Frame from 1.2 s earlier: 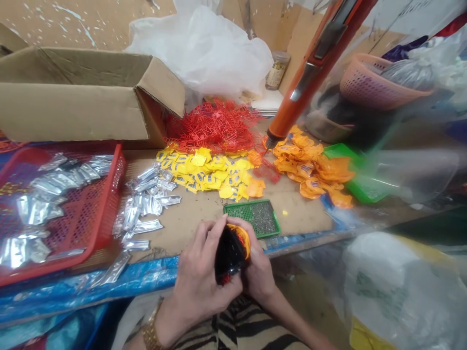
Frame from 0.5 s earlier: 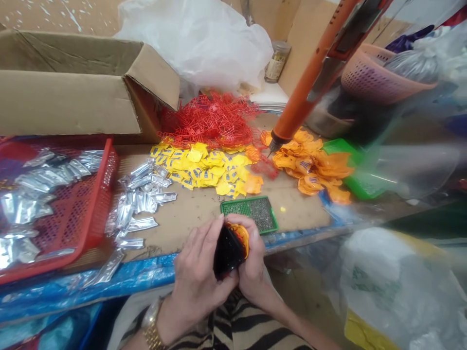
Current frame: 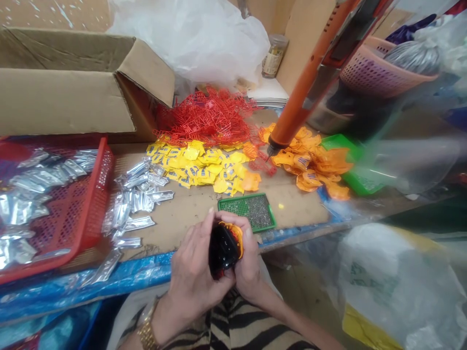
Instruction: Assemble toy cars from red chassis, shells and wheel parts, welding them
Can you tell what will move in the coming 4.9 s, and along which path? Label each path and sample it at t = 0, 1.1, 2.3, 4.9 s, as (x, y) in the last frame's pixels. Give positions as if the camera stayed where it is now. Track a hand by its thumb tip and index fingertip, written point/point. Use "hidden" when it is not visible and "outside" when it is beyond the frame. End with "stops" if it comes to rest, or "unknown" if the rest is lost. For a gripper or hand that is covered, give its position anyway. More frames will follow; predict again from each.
orange electric screwdriver: (314, 75) (314, 75) (314, 75) (361, 73)
left hand: (221, 258)/(213, 211) (225, 261)/(214, 210) (235, 259)/(215, 212) unknown
right hand: (248, 229)/(224, 221) (246, 236)/(224, 225) (243, 234)/(222, 222) (289, 133)/(299, 108)

